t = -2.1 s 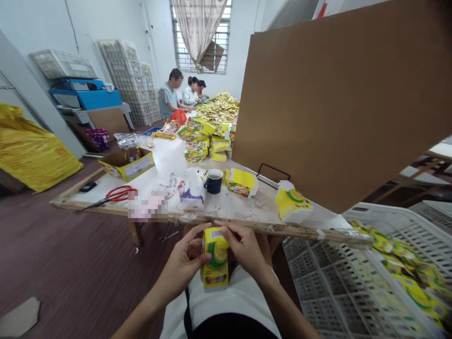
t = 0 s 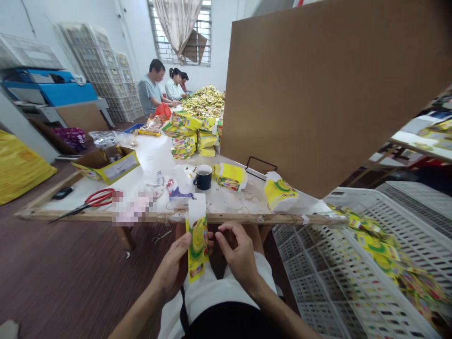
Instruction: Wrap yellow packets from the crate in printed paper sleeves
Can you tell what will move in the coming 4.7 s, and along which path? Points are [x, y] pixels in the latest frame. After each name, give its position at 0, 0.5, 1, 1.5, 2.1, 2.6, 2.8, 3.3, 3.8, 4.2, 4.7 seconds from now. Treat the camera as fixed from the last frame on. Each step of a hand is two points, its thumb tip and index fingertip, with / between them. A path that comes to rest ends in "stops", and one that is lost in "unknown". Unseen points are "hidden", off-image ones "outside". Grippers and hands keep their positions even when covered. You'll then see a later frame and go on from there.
yellow printed paper sleeve: [197, 241] [201, 256] [202, 243] [209, 258] [205, 256] [208, 258] [213, 260] [217, 262] hidden hidden hidden
yellow printed paper sleeve: [281, 188] [281, 188] [281, 188] [281, 188] [281, 188] [281, 188] [281, 188] [281, 188] [281, 188] [287, 185] [198, 237]
left hand: [193, 233]/[206, 230] [206, 245]/[216, 243] [202, 241]/[194, 226] [209, 254]/[201, 236] [206, 247]/[204, 227] [205, 252]/[203, 227] [206, 254]/[204, 229] [210, 254]/[208, 227] [207, 245]/[206, 230] [201, 242]/[201, 228] [189, 239]/[195, 222]
right hand: [215, 236]/[215, 232] [220, 229]/[220, 223] [212, 235]/[213, 222] [216, 234]/[217, 235] [208, 242]/[205, 226] [210, 239]/[205, 226] [210, 235]/[204, 227] [217, 235]/[211, 228] [326, 193]/[322, 194] [300, 187]/[302, 192] [204, 241]/[205, 240]

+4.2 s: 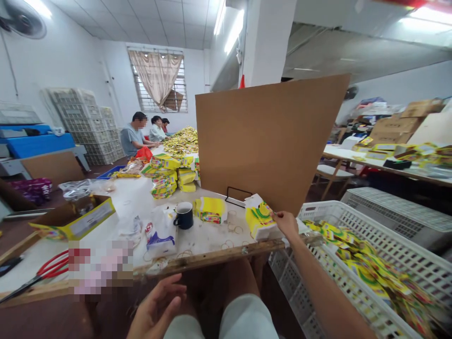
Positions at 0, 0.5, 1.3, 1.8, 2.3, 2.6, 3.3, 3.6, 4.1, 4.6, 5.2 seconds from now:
yellow printed paper sleeve: [261, 213] [175, 292] [166, 325] [175, 298] [183, 304] [188, 313] [179, 303] [179, 306] [189, 312] hidden hidden
yellow printed paper sleeve: hidden [255, 218] [255, 218] [255, 218] [255, 218] [255, 218] [255, 218] [255, 218] [255, 218] [257, 214] [213, 246]
left hand: [178, 295]/[180, 278] [164, 294]/[173, 272] [165, 295]/[186, 308] [170, 294]/[181, 286] [175, 308]/[171, 273] [181, 320]/[174, 279] [175, 303]/[172, 270] [174, 305]/[173, 271] [185, 307]/[177, 273] [184, 303]/[182, 278] [179, 295]/[184, 274]
right hand: [272, 213]/[275, 217] [181, 294]/[184, 293] [186, 288]/[186, 285] [179, 289]/[174, 296] [190, 285]/[187, 265] [192, 278]/[191, 275] [182, 287]/[180, 266] [182, 290]/[179, 269] [189, 282]/[184, 269] [270, 214]/[276, 217] [223, 244]/[225, 242]

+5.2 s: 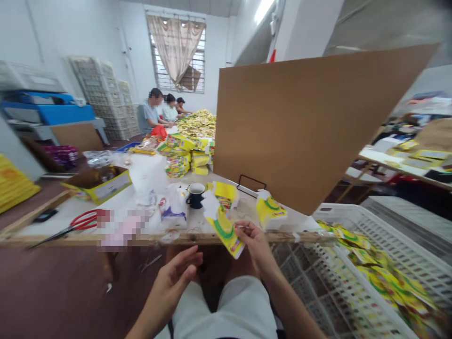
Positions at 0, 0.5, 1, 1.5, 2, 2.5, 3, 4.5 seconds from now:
yellow printed paper sleeve: [224, 227] [174, 255] [176, 270] [177, 267] [187, 263] [192, 273] [189, 273] hidden
left hand: [192, 265]/[196, 248] [161, 250]/[182, 245] [167, 253]/[185, 254] [173, 253]/[180, 243] [178, 260]/[172, 235] [185, 271]/[180, 241] [186, 269]/[184, 243] [188, 265]/[190, 249]
right hand: [238, 227]/[238, 225] [189, 256]/[192, 255] [192, 250]/[185, 235] [178, 259]/[176, 250] [193, 250]/[191, 229] [199, 244]/[192, 233] [196, 252]/[189, 246] [283, 205]/[288, 214]

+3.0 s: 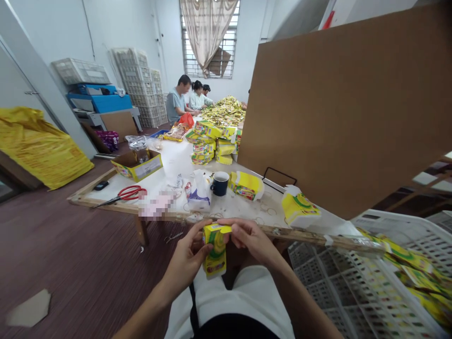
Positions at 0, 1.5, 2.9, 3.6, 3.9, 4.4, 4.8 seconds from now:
yellow printed paper sleeve: [301, 203] [305, 200] [208, 232] [219, 248] [217, 249] [219, 252] [289, 222]
left hand: [213, 244]/[211, 222] [214, 242]/[215, 229] [205, 233]/[196, 222] [214, 247]/[207, 218] [215, 245]/[211, 223] [217, 247]/[214, 225] [213, 239]/[208, 220]
right hand: [224, 232]/[216, 225] [317, 202]/[322, 212] [214, 238]/[220, 245] [225, 225]/[224, 217] [221, 233]/[217, 223] [221, 228]/[218, 225] [292, 217]/[288, 218]

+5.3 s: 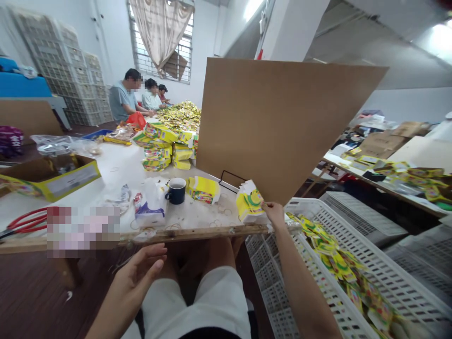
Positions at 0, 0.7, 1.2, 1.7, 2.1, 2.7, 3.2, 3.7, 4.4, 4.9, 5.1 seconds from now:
yellow printed paper sleeve: [251, 200] [152, 254] [151, 283] [165, 262] [170, 280] [169, 275] [169, 279] [163, 277] hidden hidden hidden
left hand: [164, 260]/[165, 250] [147, 257]/[160, 242] [152, 259]/[171, 265] [161, 261]/[158, 254] [164, 281]/[162, 260] [167, 272]/[168, 246] [167, 276]/[168, 245] [158, 266]/[161, 259] [166, 264]/[168, 250] [168, 263]/[172, 253] [168, 263]/[172, 253]
right hand: [261, 195]/[263, 203] [161, 270]/[166, 265] [169, 257]/[168, 245] [165, 257]/[164, 258] [177, 251]/[179, 261] [171, 262]/[170, 242] [175, 250]/[171, 243] [168, 264]/[171, 257] [290, 208]/[297, 205] unknown

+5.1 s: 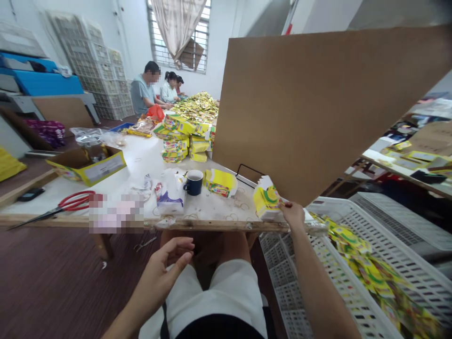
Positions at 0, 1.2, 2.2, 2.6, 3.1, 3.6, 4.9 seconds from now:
yellow printed paper sleeve: [269, 194] [181, 246] [193, 271] [189, 267] [214, 248] hidden hidden
left hand: [190, 251]/[193, 242] [177, 242]/[181, 236] [193, 268]/[191, 237] [190, 263]/[189, 234] [179, 247]/[182, 230] [186, 250]/[188, 237] [193, 251]/[195, 239]
right hand: [280, 201]/[285, 206] [185, 258]/[190, 262] [209, 242]/[198, 238] [190, 251]/[194, 234] [226, 233]/[221, 230] [271, 195]/[277, 201] [273, 196]/[269, 200]

